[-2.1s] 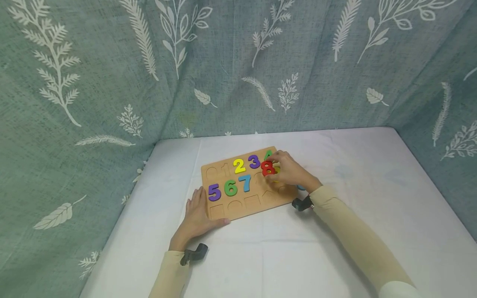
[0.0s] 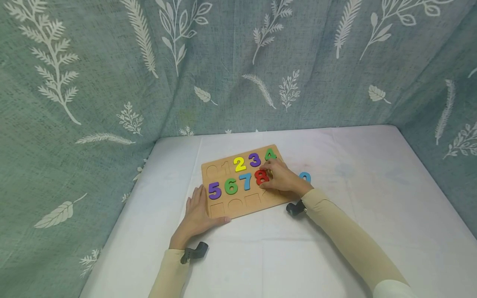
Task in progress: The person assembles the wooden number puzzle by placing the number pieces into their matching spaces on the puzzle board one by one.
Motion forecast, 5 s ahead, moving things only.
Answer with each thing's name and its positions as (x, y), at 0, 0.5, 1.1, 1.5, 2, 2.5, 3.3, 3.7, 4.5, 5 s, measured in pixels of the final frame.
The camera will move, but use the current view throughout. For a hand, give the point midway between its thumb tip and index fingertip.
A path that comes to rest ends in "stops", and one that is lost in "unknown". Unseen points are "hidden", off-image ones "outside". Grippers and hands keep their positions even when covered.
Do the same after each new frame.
right hand: (250, 178) (250, 177) (257, 167) (272, 163) (290, 168) (303, 178) (308, 192) (307, 196) stops

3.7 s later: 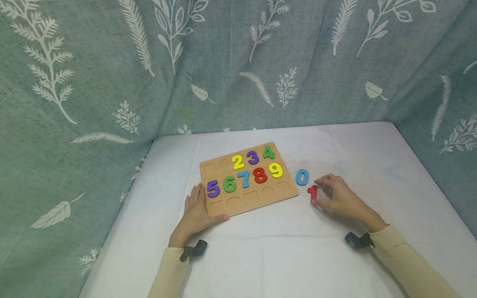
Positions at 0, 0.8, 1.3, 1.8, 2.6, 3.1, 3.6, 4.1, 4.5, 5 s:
red number 1 piece: (313, 195) (313, 195) (313, 193) (310, 187) (288, 171) (275, 163) (260, 158) (248, 154) (240, 154) (232, 157)
right hand: (305, 193) (304, 195) (303, 194) (300, 188) (279, 173) (264, 165) (250, 160) (238, 157) (229, 156) (222, 158)

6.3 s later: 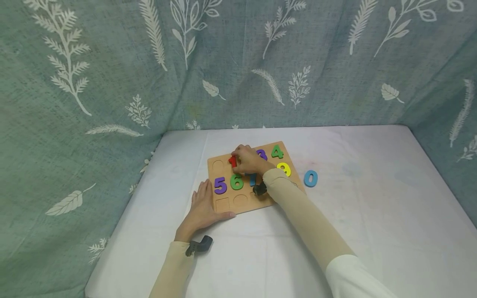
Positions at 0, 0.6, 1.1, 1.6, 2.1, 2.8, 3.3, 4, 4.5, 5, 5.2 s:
right hand: (223, 162) (222, 163) (222, 163) (228, 154) (252, 149) (292, 157) (307, 166) (303, 176) stops

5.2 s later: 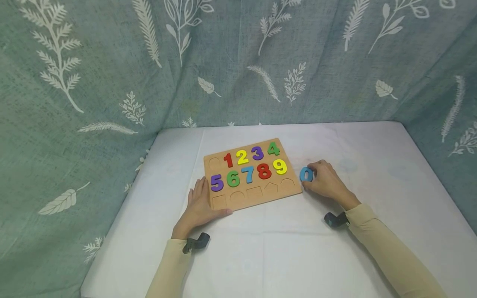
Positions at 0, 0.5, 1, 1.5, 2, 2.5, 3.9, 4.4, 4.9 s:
blue number 0 piece: (306, 175) (306, 173) (302, 168) (284, 161) (267, 156) (254, 154) (227, 156) (220, 158) (218, 160)
right hand: (297, 174) (297, 173) (292, 167) (275, 161) (256, 157) (242, 154) (217, 156) (210, 158) (207, 160)

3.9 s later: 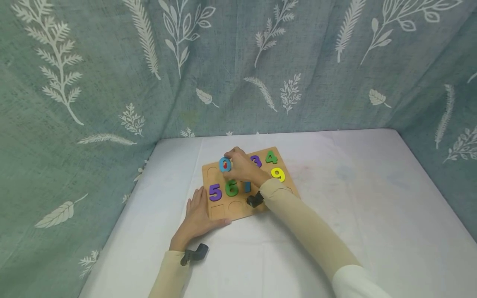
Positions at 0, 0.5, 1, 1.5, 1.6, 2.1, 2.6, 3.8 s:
blue number 0 piece: (225, 165) (218, 167) (216, 168) (213, 172) stops
right hand: (216, 165) (208, 167) (206, 169) (204, 171) (204, 172) (204, 174) (204, 174) (204, 167)

